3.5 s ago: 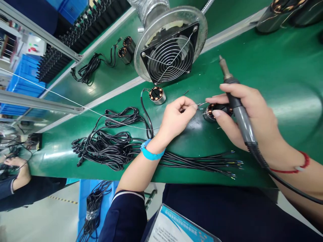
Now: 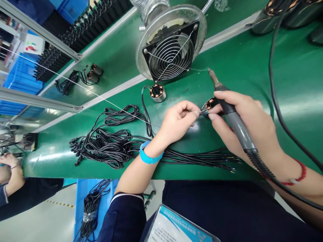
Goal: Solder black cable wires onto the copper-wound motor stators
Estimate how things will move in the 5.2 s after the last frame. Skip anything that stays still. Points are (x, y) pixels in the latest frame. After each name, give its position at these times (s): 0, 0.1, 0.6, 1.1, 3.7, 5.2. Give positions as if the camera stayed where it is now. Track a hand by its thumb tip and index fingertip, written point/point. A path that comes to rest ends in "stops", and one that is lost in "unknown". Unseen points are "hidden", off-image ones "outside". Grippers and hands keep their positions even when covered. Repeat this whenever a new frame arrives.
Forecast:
soldering iron: (233, 118) (236, 115) (237, 115) (242, 115) (272, 140) hidden
copper-wound motor stator: (214, 108) (213, 108) (212, 108) (211, 108) (220, 104) hidden
thin silver solder wire: (108, 101) (108, 100) (108, 97) (109, 94) (120, 99) (117, 97)
black cable with stripped leads: (188, 113) (188, 113) (189, 114) (186, 112) (195, 110) (194, 110)
left hand: (201, 111)/(198, 114) (204, 110)/(201, 114) (200, 111)/(199, 115) (196, 112)/(196, 115) (205, 104)/(204, 108) (206, 104)/(203, 108)
right hand: (211, 113)/(208, 95) (213, 113)/(212, 93) (212, 111)/(208, 94) (218, 116)/(212, 101) (244, 132)/(252, 133) unknown

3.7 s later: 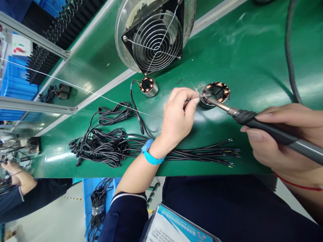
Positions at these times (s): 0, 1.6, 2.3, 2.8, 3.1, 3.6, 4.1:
soldering iron: (273, 132) hidden (231, 91) (230, 96) (232, 96) (236, 97) (263, 78)
copper-wound motor stator: (215, 95) hidden (211, 96) (211, 105) (211, 105) (212, 104) (161, 97)
thin silver solder wire: (103, 97) (101, 96) (96, 95) (96, 95) (97, 95) (94, 99) (84, 66)
black cable with stripped leads: (187, 103) (187, 103) (173, 133) (170, 130) (168, 133) (174, 133) (148, 129)
left hand: (198, 95)/(197, 101) (198, 96)/(197, 100) (196, 101)/(191, 100) (204, 96)/(191, 103) (202, 100)/(188, 106) (207, 106)/(202, 114) (146, 92)/(147, 90)

